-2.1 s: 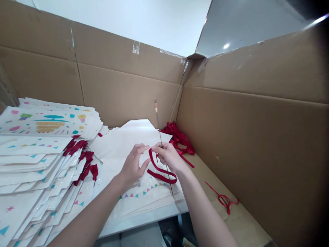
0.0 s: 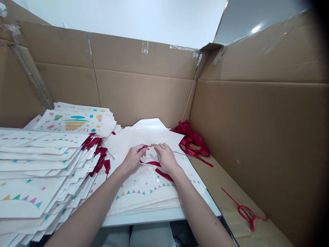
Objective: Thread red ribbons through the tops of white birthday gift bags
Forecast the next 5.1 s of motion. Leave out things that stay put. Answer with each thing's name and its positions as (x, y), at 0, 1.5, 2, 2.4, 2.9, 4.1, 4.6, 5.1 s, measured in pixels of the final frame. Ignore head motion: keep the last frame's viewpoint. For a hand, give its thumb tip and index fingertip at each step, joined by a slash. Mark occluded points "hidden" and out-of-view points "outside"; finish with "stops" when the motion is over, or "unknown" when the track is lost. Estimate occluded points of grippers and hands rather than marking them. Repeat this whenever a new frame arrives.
red satin ribbon: (158, 167) (162, 173) (162, 174) (162, 175) (172, 166) (168, 177) stops
long metal threading needle: (172, 151) (178, 155) (177, 155) (180, 160) (197, 152) (206, 174) (205, 175) (205, 179)
left hand: (147, 148)/(147, 154) (145, 150)/(146, 153) (147, 151)/(148, 152) (149, 151)/(149, 152) (147, 162)/(147, 155) (148, 160)/(149, 161) (147, 158)/(148, 159) (147, 156)/(148, 159)
right hand: (157, 149)/(151, 146) (155, 152)/(149, 151) (153, 153)/(151, 156) (151, 152)/(148, 154) (168, 134)/(165, 135) (158, 163)/(161, 167) (156, 163)/(160, 167) (160, 162)/(159, 165)

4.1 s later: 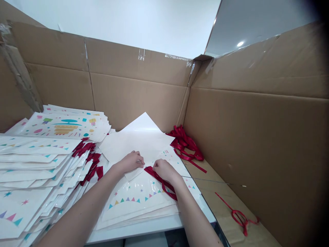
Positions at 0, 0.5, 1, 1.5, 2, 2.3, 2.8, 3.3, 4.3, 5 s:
white paper gift bag: (137, 143) (137, 143) (137, 142) (137, 143) (137, 144) (137, 143) (137, 143) (138, 144) (142, 147) (142, 148)
red satin ribbon: (163, 183) (162, 182) (162, 183) (157, 179) (152, 176) (162, 181) (160, 181) (158, 180) (158, 180) (154, 176)
long metal threading needle: (200, 179) (199, 180) (200, 184) (196, 189) (194, 190) (196, 188) (181, 182) (175, 182) (160, 176) (138, 163)
left hand: (143, 165)/(144, 166) (142, 164)/(143, 165) (142, 162)/(143, 165) (142, 162)/(143, 165) (143, 164)/(145, 166) (142, 165)/(145, 165) (142, 165)/(145, 163) (142, 165)/(144, 162) (144, 167)/(145, 162) (140, 162)/(139, 159)
right hand: (153, 168)/(156, 173) (152, 168)/(155, 172) (155, 167)/(154, 171) (152, 167)/(151, 171) (149, 167)/(147, 165) (157, 167)/(157, 168) (160, 172)/(156, 170) (158, 172)/(157, 175) (161, 179)/(161, 179) (160, 175)/(159, 177)

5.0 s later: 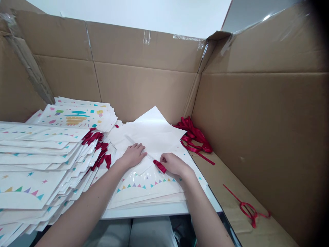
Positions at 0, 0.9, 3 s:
white paper gift bag: (148, 139) (149, 138) (154, 147)
red satin ribbon: (160, 166) (159, 164) (195, 163)
long metal threading needle: (144, 153) (133, 143) hidden
left hand: (146, 152)/(145, 149) (146, 153)/(144, 148) (122, 151)/(123, 151)
right hand: (166, 165)/(165, 167) (168, 167)/(166, 168) (169, 164)/(163, 160)

